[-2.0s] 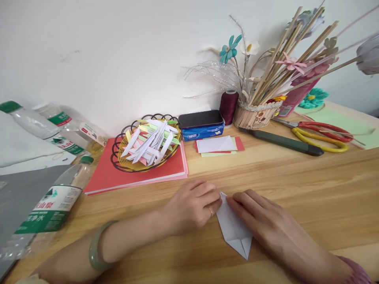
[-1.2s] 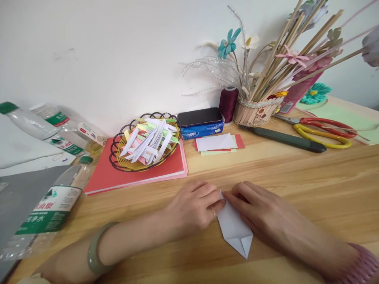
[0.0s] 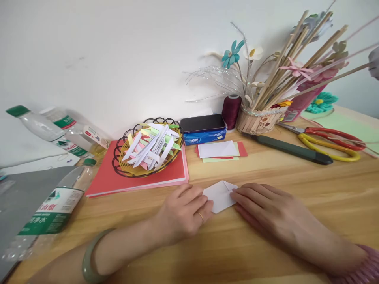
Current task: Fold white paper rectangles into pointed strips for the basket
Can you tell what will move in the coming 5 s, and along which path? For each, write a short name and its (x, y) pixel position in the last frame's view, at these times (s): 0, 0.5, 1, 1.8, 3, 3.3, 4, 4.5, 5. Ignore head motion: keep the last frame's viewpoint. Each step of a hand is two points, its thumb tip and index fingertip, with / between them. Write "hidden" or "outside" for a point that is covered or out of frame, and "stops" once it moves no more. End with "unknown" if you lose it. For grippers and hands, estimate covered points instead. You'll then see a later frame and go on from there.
white paper folded into a pointed strip: (219, 196) (219, 186) (220, 184) (220, 185) (220, 186) (223, 183) (216, 186) (217, 186) (224, 201)
left hand: (213, 209)/(213, 204) (205, 187)/(210, 192) (207, 187)/(210, 192) (206, 187)/(206, 192) (205, 187)/(206, 190) (220, 192)/(216, 193) (196, 199)/(206, 195) (197, 201)/(206, 195) (212, 202)/(215, 188)
right hand: (243, 208)/(234, 203) (237, 196)/(231, 195) (237, 187)/(236, 195) (236, 182)/(235, 191) (234, 181)/(238, 189) (254, 196)/(232, 196) (249, 201)/(230, 195) (253, 206)/(231, 192) (249, 253)/(222, 240)

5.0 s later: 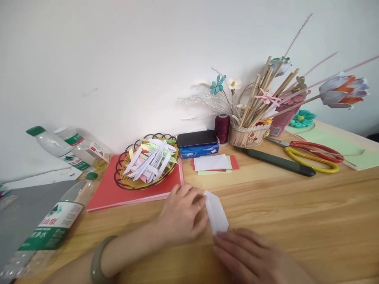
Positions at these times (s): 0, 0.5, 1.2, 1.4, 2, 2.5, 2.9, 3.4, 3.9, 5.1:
white paper folded into a pointed strip: (216, 213) (225, 218) (220, 210) (219, 207) (218, 203) (218, 203) (218, 201) (219, 199) stops
left hand: (206, 214)/(209, 200) (221, 216)/(229, 202) (209, 215)/(209, 218) (211, 213)/(210, 212) (205, 205)/(207, 210) (205, 204)/(205, 207) (204, 203)/(205, 206) (210, 202)/(215, 204) (214, 215)/(218, 205) (212, 223)/(217, 211)
right hand: (238, 263)/(213, 251) (246, 220)/(231, 213) (240, 214)/(229, 211) (236, 215)/(229, 213) (233, 206)/(234, 213) (231, 203)/(235, 211) (232, 196)/(235, 207) (235, 200)/(229, 202) (237, 217)/(221, 198) (243, 223)/(228, 197)

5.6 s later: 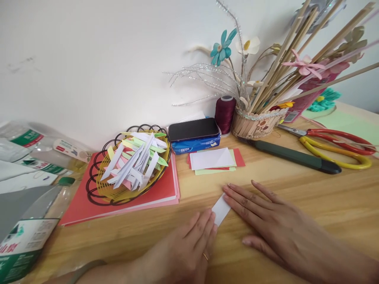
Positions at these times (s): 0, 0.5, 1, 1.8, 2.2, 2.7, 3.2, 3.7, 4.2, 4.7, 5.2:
white paper folded into a pointed strip: (220, 210) (223, 210) (218, 214) (216, 212) (219, 210) (225, 202) (221, 204) (222, 203) (213, 201) (213, 207) (216, 204)
left hand: (210, 250)/(217, 225) (219, 249)/(218, 228) (215, 227)/(210, 230) (204, 211)/(202, 219) (202, 209)/(201, 210) (210, 222)/(211, 215) (204, 223)/(212, 210) (205, 220)/(211, 210) (206, 212)/(205, 210) (210, 215)/(206, 217) (203, 212)/(204, 222)
right hand: (242, 235)/(224, 200) (247, 224)/(228, 200) (236, 221)/(226, 218) (230, 200)/(231, 209) (234, 196)/(235, 204) (223, 262)/(210, 215) (251, 233)/(234, 199) (257, 234)/(235, 204) (228, 206)/(231, 214) (219, 217)/(223, 225) (227, 211)/(234, 220)

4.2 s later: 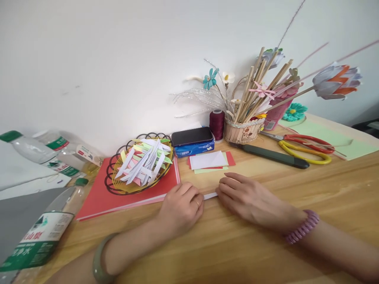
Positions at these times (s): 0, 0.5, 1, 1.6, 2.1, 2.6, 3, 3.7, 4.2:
white paper folded into a pointed strip: (210, 196) (210, 201) (212, 197) (214, 197) (217, 196) (216, 187) (216, 180) (140, 170) (140, 170)
left hand: (204, 200)/(203, 200) (207, 203)/(205, 207) (201, 200)/(202, 208) (207, 201)/(202, 209) (209, 203)/(203, 209) (203, 191)/(197, 197) (199, 186)/(197, 193) (201, 196)/(202, 198) (202, 198)/(203, 200)
right hand: (221, 194)/(225, 202) (214, 203)/(218, 210) (219, 194)/(226, 204) (218, 191)/(215, 194) (220, 187)/(228, 193) (224, 179)/(229, 185) (226, 172)/(229, 179) (185, 152)/(181, 145) (219, 169)/(211, 166)

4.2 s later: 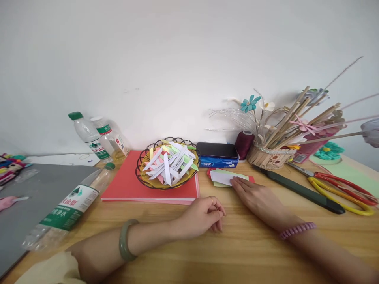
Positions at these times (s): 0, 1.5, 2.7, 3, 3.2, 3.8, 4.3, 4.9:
white paper rectangle: (226, 177) (227, 198) (235, 222) (236, 227) (235, 227) (237, 236) (238, 238) (238, 240)
left hand: (222, 214)/(223, 216) (226, 218)/(229, 210) (223, 227)/(227, 231) (220, 223)/(224, 228) (220, 223)/(223, 230) (217, 222)/(220, 227) stops
right hand: (241, 189)/(232, 185) (252, 205)/(238, 200) (256, 223)/(257, 232) (256, 221)/(259, 232) (257, 221)/(260, 234) (259, 220)/(265, 232) (257, 215)/(264, 230) (256, 215)/(263, 229)

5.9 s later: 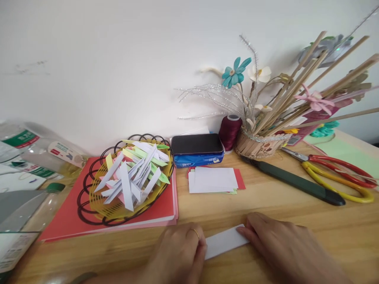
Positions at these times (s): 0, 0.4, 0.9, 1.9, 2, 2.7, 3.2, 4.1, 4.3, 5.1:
white paper rectangle: (225, 241) (224, 241) (227, 233) (237, 224) (237, 223) (235, 224) (237, 222) (236, 221) (237, 221) (243, 217)
left hand: (196, 241)/(201, 251) (194, 241)/(201, 251) (197, 232)/(204, 241) (211, 225)/(217, 230) (211, 226)/(217, 230) (206, 229)/(211, 229) (212, 224)/(218, 232) (211, 219)/(215, 231) (211, 221)/(215, 231) (230, 236)/(237, 223)
right hand: (246, 225)/(251, 238) (249, 227)/(253, 234) (253, 219)/(255, 226) (256, 212)/(266, 222) (256, 212)/(266, 222) (259, 212)/(267, 225) (257, 211)/(268, 225) (259, 210)/(265, 223) (260, 209)/(267, 225) (265, 207)/(270, 221)

